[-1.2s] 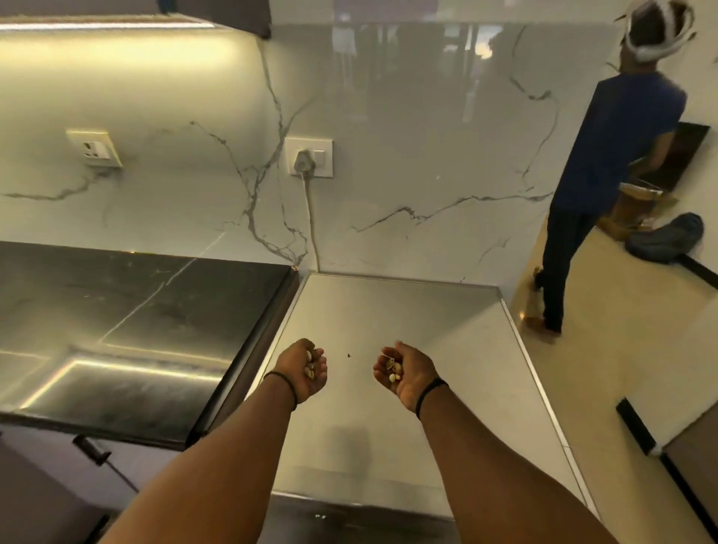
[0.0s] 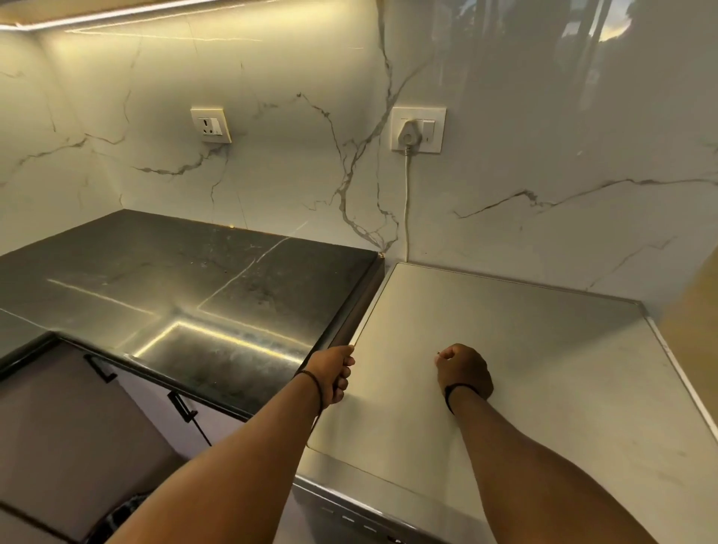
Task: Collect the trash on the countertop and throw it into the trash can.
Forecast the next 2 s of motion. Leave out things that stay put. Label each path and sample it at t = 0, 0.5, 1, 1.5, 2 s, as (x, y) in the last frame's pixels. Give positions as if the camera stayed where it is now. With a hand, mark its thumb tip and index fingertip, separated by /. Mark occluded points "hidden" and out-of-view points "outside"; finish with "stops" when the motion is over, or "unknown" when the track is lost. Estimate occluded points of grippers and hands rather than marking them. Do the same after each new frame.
handful of pale nut shells: hidden hidden (320, 388) outside outside
handful of pale nut shells: hidden hidden (396, 372) outside outside
left hand: (352, 352)/(351, 365) (342, 356)/(343, 369) (317, 372)/(327, 375) outside outside
right hand: (442, 357)/(441, 361) (441, 345)/(441, 348) (386, 362)/(382, 363) outside (76, 525)/outside

